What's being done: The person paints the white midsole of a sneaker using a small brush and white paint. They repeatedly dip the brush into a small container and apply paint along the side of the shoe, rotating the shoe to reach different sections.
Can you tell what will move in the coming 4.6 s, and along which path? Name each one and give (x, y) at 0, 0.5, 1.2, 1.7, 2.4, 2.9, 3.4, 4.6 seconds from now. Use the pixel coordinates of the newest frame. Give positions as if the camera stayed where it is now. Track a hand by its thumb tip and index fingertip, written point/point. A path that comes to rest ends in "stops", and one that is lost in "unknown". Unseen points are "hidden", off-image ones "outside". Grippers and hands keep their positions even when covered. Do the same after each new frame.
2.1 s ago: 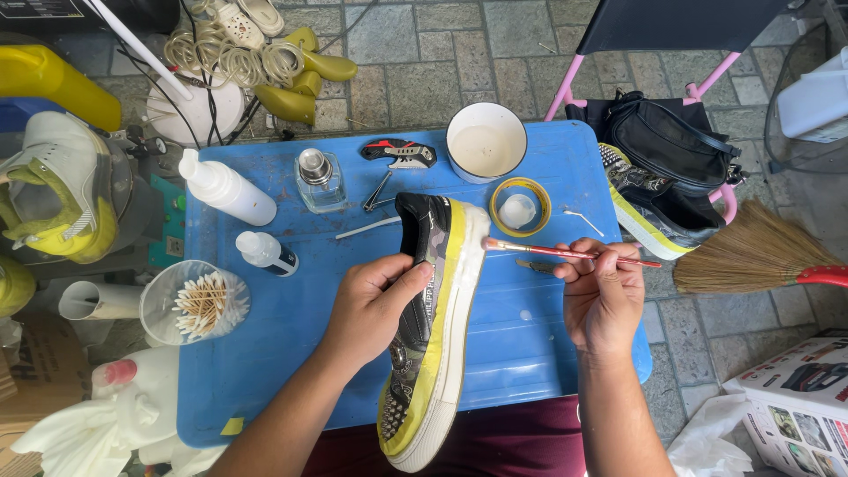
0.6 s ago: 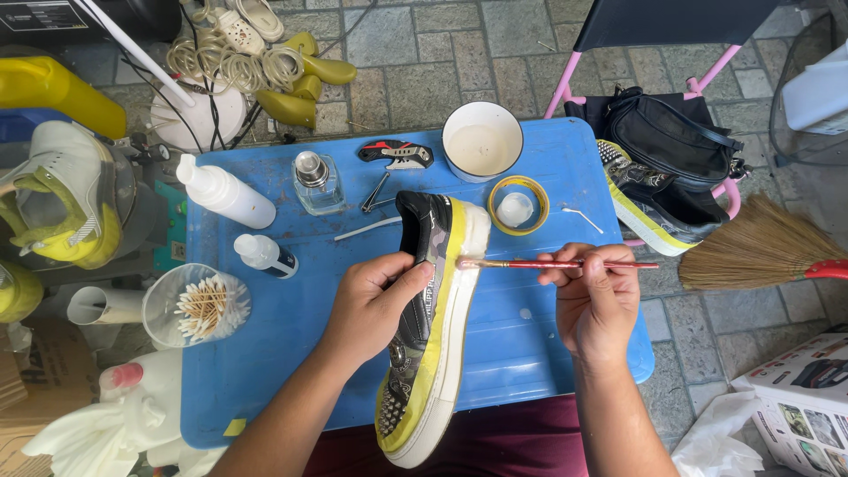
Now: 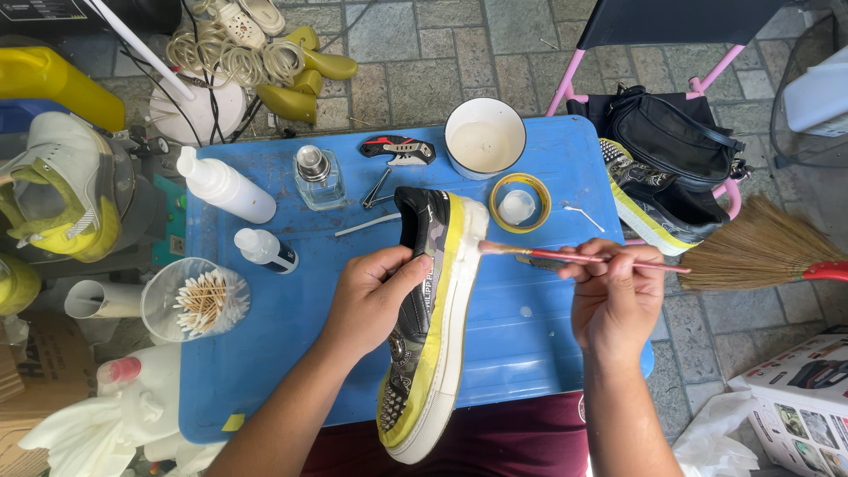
red-handled paintbrush: (584, 258) (591, 211) (598, 206) (557, 266) (548, 288) (546, 283) (552, 275) (560, 269)
left hand: (426, 262)/(428, 281) (428, 261)/(426, 280) (422, 253)/(423, 272) (423, 252)/(426, 273) (418, 253)/(423, 273) (419, 251)/(425, 269) (418, 249)/(426, 265) (412, 248)/(422, 264)
right hand: (628, 258)/(619, 256) (577, 204)/(597, 206) (630, 189)/(623, 198) (601, 258)/(590, 261) (588, 286)/(581, 279) (587, 285)/(580, 277) (592, 274)/(584, 268) (598, 274)/(593, 267)

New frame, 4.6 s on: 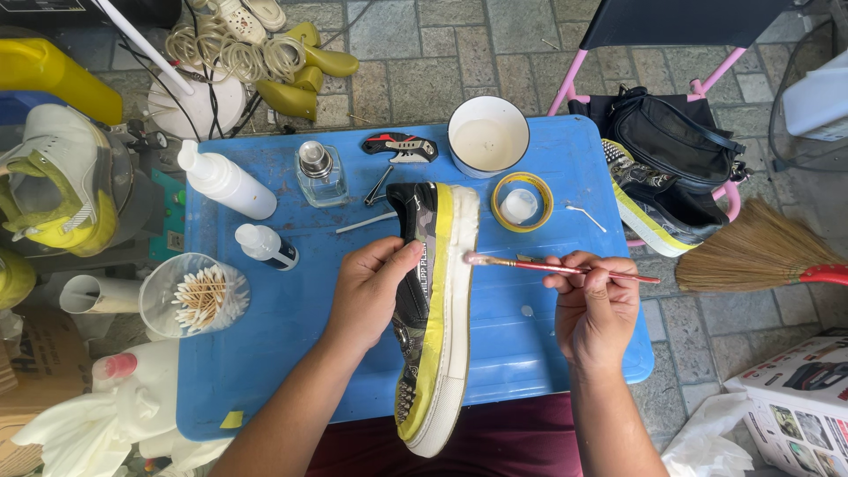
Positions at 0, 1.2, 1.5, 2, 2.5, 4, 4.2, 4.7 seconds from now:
red-handled paintbrush: (562, 269) (577, 281) (625, 227) (592, 206) (602, 211) (548, 299) (541, 293) (543, 283)
right hand: (600, 274)/(595, 267) (614, 282)/(605, 276) (626, 217)/(645, 222) (577, 195)/(594, 201) (627, 197)/(624, 204) (587, 294)/(580, 292) (582, 289)/(574, 286) (585, 279)/(578, 276)

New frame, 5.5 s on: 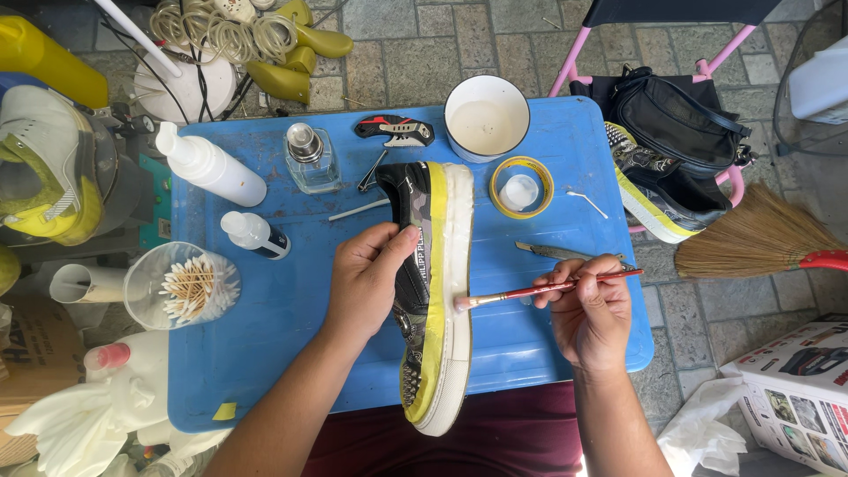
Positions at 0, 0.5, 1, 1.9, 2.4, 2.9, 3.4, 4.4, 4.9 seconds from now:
red-handled paintbrush: (549, 288) (552, 282) (604, 205) (603, 210) (553, 266) (553, 278) (561, 283) (561, 282) (554, 281)
right hand: (593, 279)/(586, 278) (596, 273)/(589, 276) (597, 195)/(617, 200) (644, 196)/(632, 200) (597, 263)/(587, 258) (599, 277)/(588, 269) (605, 284)/(595, 277) (606, 277)/(596, 277) (596, 275)/(587, 275)

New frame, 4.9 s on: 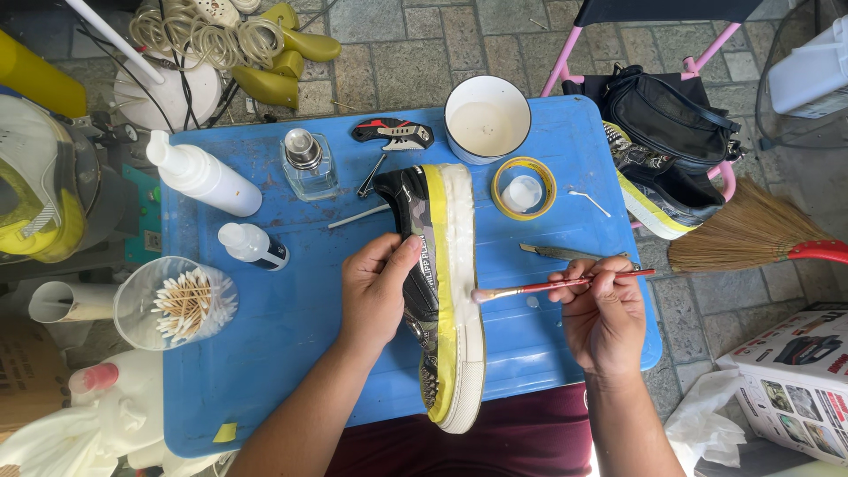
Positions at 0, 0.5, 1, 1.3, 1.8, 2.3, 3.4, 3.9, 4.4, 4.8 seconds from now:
black studded sneaker with yellow-taped white sole: (443, 294) (444, 292) (444, 291) (444, 293) (435, 292) (428, 287) (427, 293) (427, 313) (429, 320) (431, 319)
red-handled paintbrush: (564, 284) (566, 281) (575, 266) (573, 258) (608, 294) (597, 199) (595, 277) (563, 328) (567, 334) (552, 326)
left hand: (413, 243)/(423, 257) (414, 242)/(424, 258) (413, 241)/(422, 255) (414, 242)/(424, 257) (410, 240)/(415, 255) (414, 243)/(409, 259) (408, 241)/(407, 260) (411, 250)/(408, 272) stops
right hand: (607, 276)/(598, 276) (612, 271)/(600, 272) (619, 259)/(609, 261) (618, 255)/(609, 253) (652, 293)/(640, 288) (588, 192)/(600, 191) (658, 263)/(630, 268) (622, 324)/(595, 323) (626, 335)/(605, 330) (610, 317)/(588, 318)

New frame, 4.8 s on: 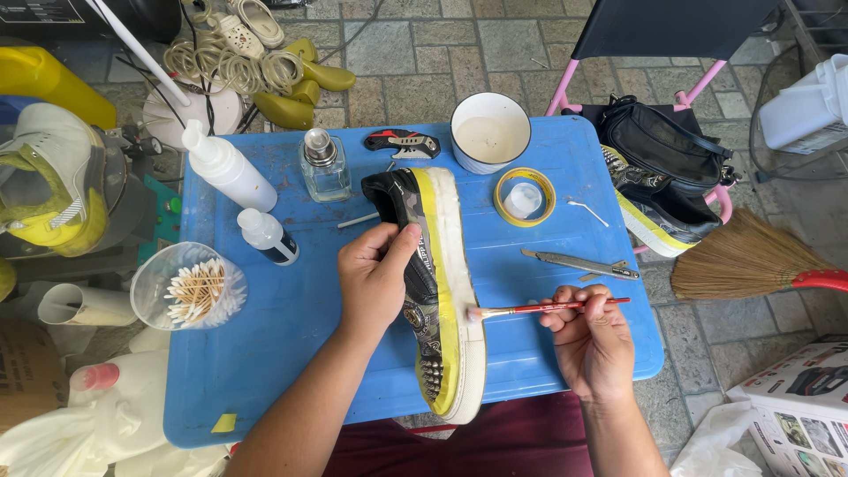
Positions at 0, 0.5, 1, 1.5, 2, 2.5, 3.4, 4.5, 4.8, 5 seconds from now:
red-handled paintbrush: (550, 307) (554, 292) (549, 297) (560, 311) (571, 317) (622, 211) (609, 195) (573, 320) stops
right hand: (604, 297)/(583, 298) (608, 287)/(586, 287) (603, 291)/(583, 290) (613, 311)/(595, 304) (626, 315)/(604, 314) (636, 200)/(635, 208) (652, 175)/(637, 189) (623, 322)/(608, 314) stops

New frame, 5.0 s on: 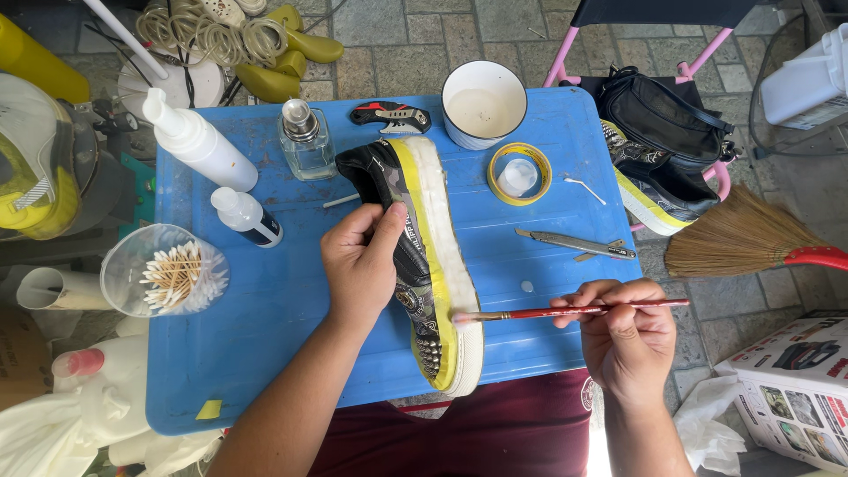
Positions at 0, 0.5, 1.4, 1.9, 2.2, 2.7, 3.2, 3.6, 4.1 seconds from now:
red-handled paintbrush: (571, 310) (562, 297) (568, 295) (660, 219) (614, 175) (604, 161) (609, 172) (613, 257) (584, 309)
left hand: (399, 207)/(405, 225) (399, 207)/(404, 224) (392, 206)/(400, 225) (399, 211)/(404, 229) (417, 215)/(412, 236) (424, 215)/(419, 232) (416, 210)/(417, 223) (405, 206)/(411, 217) (403, 207)/(409, 217)
right hand: (629, 314)/(612, 301) (616, 291)/(598, 285) (622, 289)/(605, 285) (694, 216)/(693, 219) (610, 162)/(622, 170) (619, 140)/(619, 149) (653, 151)/(640, 161) (678, 248)/(649, 247) (641, 314)/(624, 305)

